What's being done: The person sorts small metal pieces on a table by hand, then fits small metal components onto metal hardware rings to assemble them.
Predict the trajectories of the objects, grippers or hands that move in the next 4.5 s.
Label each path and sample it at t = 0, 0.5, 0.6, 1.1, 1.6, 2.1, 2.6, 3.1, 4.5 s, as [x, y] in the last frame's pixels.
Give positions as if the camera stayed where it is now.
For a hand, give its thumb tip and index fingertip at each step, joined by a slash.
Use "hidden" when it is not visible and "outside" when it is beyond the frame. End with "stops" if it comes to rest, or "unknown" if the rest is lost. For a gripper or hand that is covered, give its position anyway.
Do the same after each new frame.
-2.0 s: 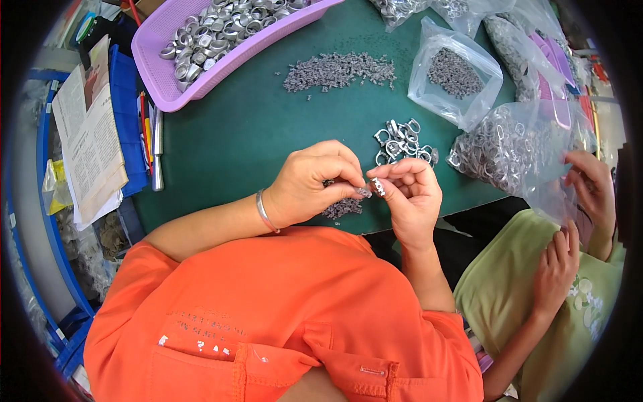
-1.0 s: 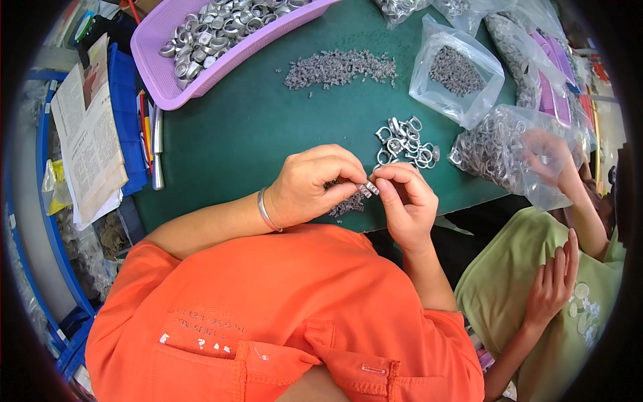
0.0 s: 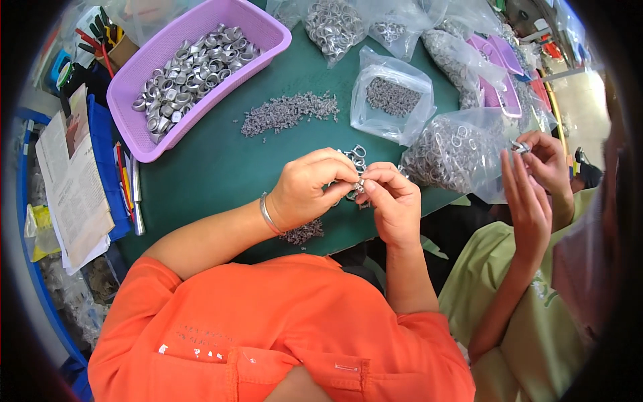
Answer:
bunch of silver metal rings: [357, 187] [370, 177] [369, 177] [370, 183] [368, 181] [361, 184] [361, 189] [359, 183] [354, 192]
patterned silver ring: [362, 185] [377, 179] [377, 178] [378, 177] [380, 177] [372, 183] [370, 186] [371, 180] [371, 190]
left hand: [350, 183]/[352, 179] [365, 173]/[368, 168] [366, 173]/[369, 168] [367, 177]/[369, 173] [366, 176]/[369, 171] [362, 177]/[369, 173] [358, 181]/[365, 177] [355, 179]/[362, 172] [349, 181]/[362, 178]
right hand: [365, 183]/[363, 177] [382, 169]/[377, 164] [382, 170]/[378, 165] [379, 177]/[382, 170] [379, 187]/[381, 175] [363, 196]/[376, 184] [358, 196]/[375, 183] [371, 188]/[370, 175] [364, 196]/[369, 186]

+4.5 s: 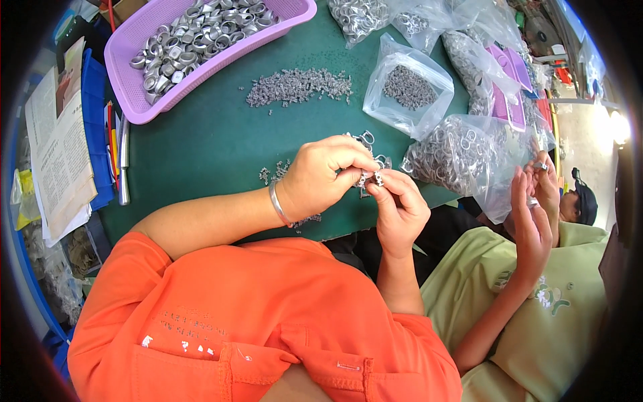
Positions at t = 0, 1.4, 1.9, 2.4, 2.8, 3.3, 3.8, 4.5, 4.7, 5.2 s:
patterned silver ring: hidden [370, 190] [375, 187] [377, 187] [371, 191] [362, 182] [366, 179] [372, 175] [370, 177] [361, 185]
left hand: [357, 167]/[372, 166] [355, 167]/[359, 162] [356, 169]/[361, 162] [356, 172]/[359, 168] [356, 187]/[365, 178] [341, 177]/[356, 172] [347, 175]/[352, 165] [357, 182]/[362, 165] [355, 182]/[361, 167] [356, 174]/[359, 173]
right hand: [370, 185]/[377, 175] [364, 194]/[371, 186] [379, 182]/[376, 171] [373, 182]/[372, 178] [371, 186]/[370, 181] [357, 189]/[367, 176] [363, 191]/[370, 174] [371, 185]/[373, 172] [367, 186]/[376, 174] [357, 192]/[369, 181]

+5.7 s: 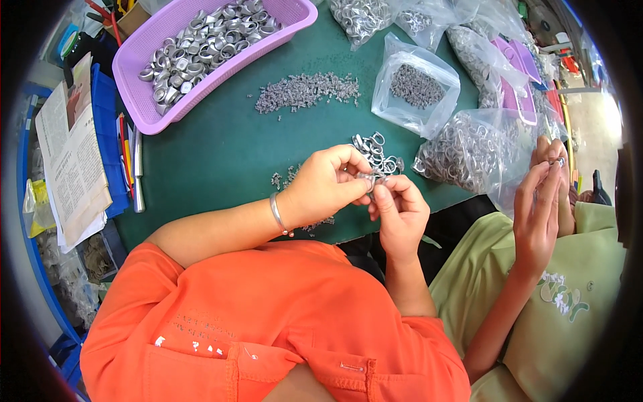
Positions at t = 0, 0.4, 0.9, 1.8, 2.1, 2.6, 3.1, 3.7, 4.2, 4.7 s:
bunch of silver metal rings: [366, 180] [360, 180] [357, 176] [340, 171] [339, 170] [339, 166] [338, 166] [337, 171] stops
patterned silver ring: [379, 180] [376, 181] [383, 185] [377, 182] [376, 178] [378, 177] [377, 179] [353, 190] stops
left hand: [365, 180]/[368, 173] [369, 161]/[372, 170] [356, 157]/[362, 169] [367, 178]/[366, 176] [366, 176]/[366, 172] [368, 173]/[367, 170] [367, 172]/[368, 168] [350, 161]/[350, 157] [364, 179]/[362, 180] [363, 180]/[363, 177]
right hand: [375, 189]/[379, 183] [379, 183]/[374, 177] [392, 182]/[388, 173] [389, 182]/[391, 170] [356, 188]/[362, 178] [383, 183]/[385, 172] [385, 184]/[384, 175] [374, 181]/[374, 179] [387, 182]/[379, 183] [375, 188]/[376, 184]

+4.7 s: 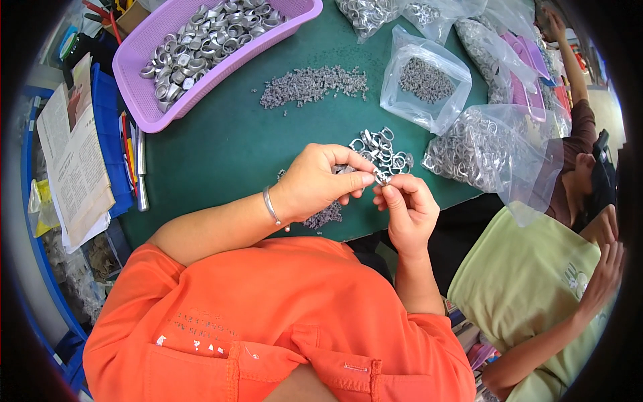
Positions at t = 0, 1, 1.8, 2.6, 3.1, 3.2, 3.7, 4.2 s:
bunch of silver metal rings: [343, 170] [333, 168] [336, 169] [322, 166] [337, 165] [334, 163] [329, 163] [328, 165]
silver metal ring: [381, 177] [371, 170] [376, 173] [328, 139] hidden hidden hidden hidden
silver metal ring: hidden hidden hidden [356, 167] [371, 164] [372, 169] [370, 168] [366, 171]
left hand: [371, 177]/[371, 174] [364, 174]/[359, 173] [369, 175]/[364, 175] [336, 143]/[340, 137] [366, 169]/[363, 169] [364, 166]/[362, 167] [359, 167]/[359, 161] [353, 165]/[354, 168]
right hand: [384, 185]/[385, 181] [367, 182]/[379, 176] [379, 184]/[386, 167] [361, 170]/[366, 163] [374, 172]/[378, 156] [374, 173]/[380, 155] [369, 180]/[378, 164] [368, 182]/[375, 162]

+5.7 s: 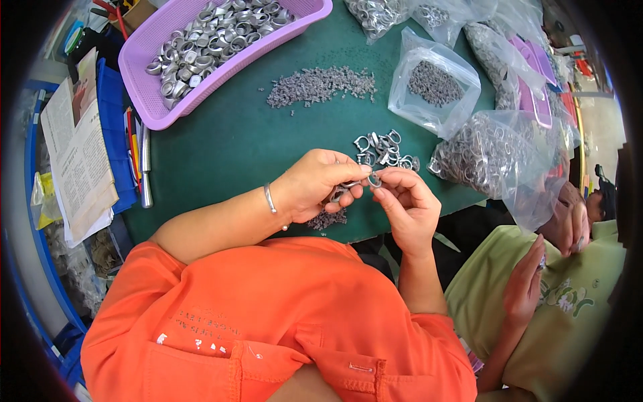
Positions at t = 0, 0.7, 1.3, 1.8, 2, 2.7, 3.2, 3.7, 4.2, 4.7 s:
bunch of silver metal rings: [341, 190] [343, 175] [332, 164] [320, 159] [328, 163] [338, 174] [334, 168] [335, 170] stops
silver metal ring: hidden hidden hidden [385, 166] [382, 168] [377, 180] [370, 174] [371, 179] [369, 184] [362, 183]
silver metal ring: hidden hidden hidden hidden hidden hidden hidden [386, 161] [388, 172] [378, 177]
left hand: [367, 164]/[362, 180] [372, 176]/[368, 182] [360, 171]/[356, 169] [347, 159]/[345, 159] [356, 167]/[356, 162] [366, 180]/[361, 175] [363, 174]/[360, 173] [362, 177]/[361, 176] stops
right hand: [375, 193]/[383, 174] [385, 191]/[401, 172] [389, 171]/[391, 166] [379, 169]/[384, 159] [377, 174]/[383, 168] [372, 190]/[375, 181] [387, 167]/[388, 159] [382, 171]/[387, 163] [395, 177]/[394, 155] [381, 189]/[384, 166]

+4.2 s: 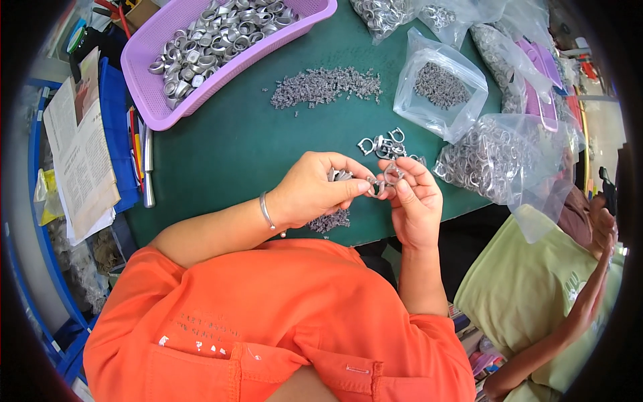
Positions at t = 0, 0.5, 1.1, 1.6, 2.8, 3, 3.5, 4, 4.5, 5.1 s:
bunch of silver metal rings: [341, 176] [342, 175] [338, 173] [341, 173] [343, 179] [342, 179] [337, 179] [328, 188] [334, 175] [337, 173]
silver metal ring: [373, 187] [366, 186] [361, 180] [366, 181] hidden hidden hidden hidden hidden hidden
silver metal ring: [393, 176] [383, 180] [378, 182] [381, 181] [378, 188] [377, 188] [376, 183] [342, 177] [353, 168] [363, 178]
silver metal ring: hidden hidden hidden hidden hidden hidden hidden hidden [390, 165] [379, 175]
left hand: [367, 181]/[367, 181] [368, 184]/[369, 179] [369, 176]/[368, 176] [369, 181]/[370, 177] [373, 184]/[373, 187] [374, 182]/[375, 186] [368, 183]/[366, 190] [340, 172]/[349, 173] [353, 162]/[359, 161] [365, 173]/[363, 172]
right hand: [400, 181]/[399, 159] [385, 192]/[388, 170] [374, 193]/[396, 174] [376, 191]/[393, 176] [370, 201]/[379, 183] [370, 197]/[379, 186] [374, 194]/[373, 184] [378, 157]/[374, 145] [401, 169]/[391, 164] [386, 183]/[383, 173]

